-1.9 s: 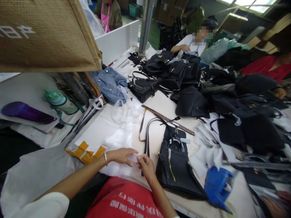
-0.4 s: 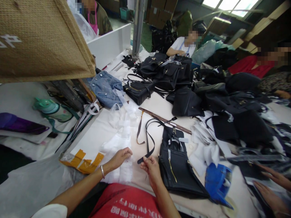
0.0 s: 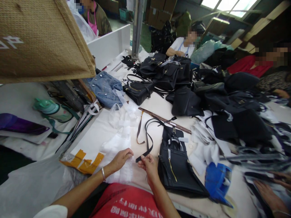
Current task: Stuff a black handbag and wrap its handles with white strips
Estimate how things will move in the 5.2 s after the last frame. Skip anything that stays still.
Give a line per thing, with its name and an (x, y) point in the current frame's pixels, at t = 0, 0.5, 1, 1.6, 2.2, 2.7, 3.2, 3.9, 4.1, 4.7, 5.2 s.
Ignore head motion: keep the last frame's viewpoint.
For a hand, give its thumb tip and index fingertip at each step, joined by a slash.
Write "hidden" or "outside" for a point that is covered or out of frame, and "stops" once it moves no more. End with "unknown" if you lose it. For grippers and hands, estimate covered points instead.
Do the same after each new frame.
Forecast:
translucent white sleeve strip: (127, 167) (128, 168) (129, 166) (130, 166) (131, 164) (133, 157) (146, 146) (137, 143) stops
translucent white sleeve strip: hidden hidden hidden hidden hidden hidden hidden (133, 167) (136, 166) (137, 160) (134, 160)
left hand: (131, 155)/(133, 157) (134, 158)/(135, 156) (134, 155)/(134, 154) (136, 156)/(136, 157) (140, 151)/(139, 153) (141, 145)/(141, 147) (149, 139)/(149, 140) (134, 165)/(141, 159) (139, 164)/(143, 164) (140, 162)/(142, 159) (136, 153)/(136, 153)
right hand: (142, 155)/(145, 159) (143, 154)/(145, 158) (142, 153)/(145, 158) (140, 155)/(142, 159) (144, 150)/(143, 150) (148, 141)/(145, 143) (148, 150)/(147, 151) (138, 167)/(136, 166) (141, 165)/(140, 165) (142, 161)/(142, 167) (140, 168)/(141, 160)

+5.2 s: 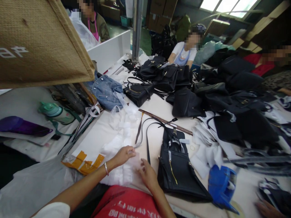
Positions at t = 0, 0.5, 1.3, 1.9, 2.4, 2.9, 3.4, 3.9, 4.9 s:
left hand: (135, 154)/(136, 154) (138, 158)/(141, 155) (134, 153)/(134, 153) (134, 154)/(133, 154) (132, 154)/(132, 154) (132, 153)/(132, 153) (134, 155)/(133, 151) (137, 156)/(137, 150) (137, 152)/(140, 147)
right hand: (139, 170)/(141, 161) (143, 157)/(143, 163) (151, 164)/(149, 161) (145, 165)/(146, 158) (147, 150)/(149, 152) (147, 148)/(148, 149) (146, 148)/(147, 150) (145, 148)/(147, 151) (143, 150)/(145, 152)

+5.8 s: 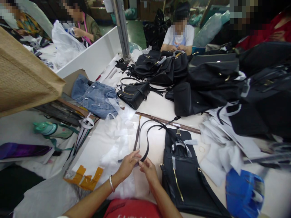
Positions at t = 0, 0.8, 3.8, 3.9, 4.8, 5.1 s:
black handbag: (185, 176) (182, 168) outside outside (194, 207) (192, 199)
translucent white sleeve strip: (132, 167) (136, 163) outside outside outside outside
left hand: (138, 159)/(140, 151) (141, 152)/(143, 146) outside outside outside outside
right hand: (141, 161)/(141, 161) (140, 157)/(144, 152) outside/(155, 204) outside/(152, 205) outside/(148, 213) outside

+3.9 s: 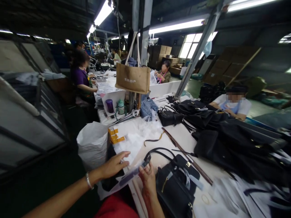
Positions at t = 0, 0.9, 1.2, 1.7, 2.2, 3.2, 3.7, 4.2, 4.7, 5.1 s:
black handbag: (175, 190) (171, 179) (173, 175) (174, 175) (176, 180) (178, 180) (179, 183) stops
translucent white sleeve strip: (129, 177) (132, 166) (134, 165) (140, 163) (145, 162) (157, 162) (161, 163) (170, 165) (172, 164) (174, 165)
left hand: (127, 163)/(131, 154) (129, 167)/(131, 166) (133, 161)/(133, 165) (140, 157)/(138, 161) (145, 157)/(144, 160) (156, 157)/(155, 160) (162, 158)/(160, 161) (169, 161)/(167, 164) (174, 161)/(171, 162) (175, 161)/(173, 163)
right hand: (142, 167)/(149, 159) (141, 165)/(142, 164) (139, 167)/(139, 164) (147, 164)/(146, 160) (156, 161)/(157, 161) (165, 161)/(164, 162) (172, 163)/(170, 165) unknown

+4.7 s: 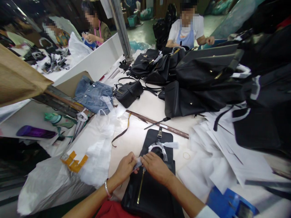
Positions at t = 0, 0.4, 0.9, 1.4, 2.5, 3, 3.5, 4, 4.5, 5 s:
black handbag: (152, 180) (152, 181) (154, 179) (155, 178) (154, 175) (153, 178) (150, 166) (142, 188) (139, 207) (147, 187)
translucent white sleeve strip: hidden hidden hidden hidden hidden hidden hidden (135, 162) (149, 138) (145, 116)
translucent white sleeve strip: (138, 162) (141, 161) (146, 159) (149, 157) (161, 149) (141, 168) (135, 167) (133, 171) (151, 144) (156, 120)
left hand: (138, 159)/(136, 162) (140, 156)/(139, 160) (145, 153)/(144, 157) (148, 152)/(148, 154) (161, 152)/(160, 153) unknown
right hand: (146, 162)/(141, 157) (149, 162)/(145, 155) (151, 158)/(148, 154) (156, 164)/(151, 151) (161, 162)/(164, 149) (148, 167)/(148, 166) (138, 162)/(141, 162) (155, 155)/(152, 153) (133, 176)/(133, 172) (165, 172)/(169, 163)

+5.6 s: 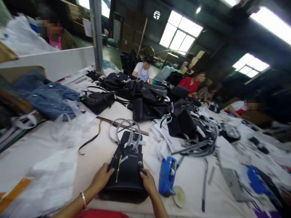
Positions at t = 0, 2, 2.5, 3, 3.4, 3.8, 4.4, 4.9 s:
black handbag: (126, 170) (123, 177) (124, 172) (125, 170) stops
small white foam sheet: (153, 159) (153, 154) (118, 163) (118, 158) stops
left hand: (113, 168)/(112, 165) (118, 160)/(120, 163) (115, 161)/(118, 158) (115, 158)/(110, 145) (116, 159)/(118, 154) (115, 158)/(117, 153) (117, 158)/(121, 154) (116, 158)/(120, 154)
right hand: (143, 173)/(142, 171) (154, 160)/(156, 156) (118, 171)/(117, 160) (120, 165)/(120, 154) (118, 162)/(118, 153) stops

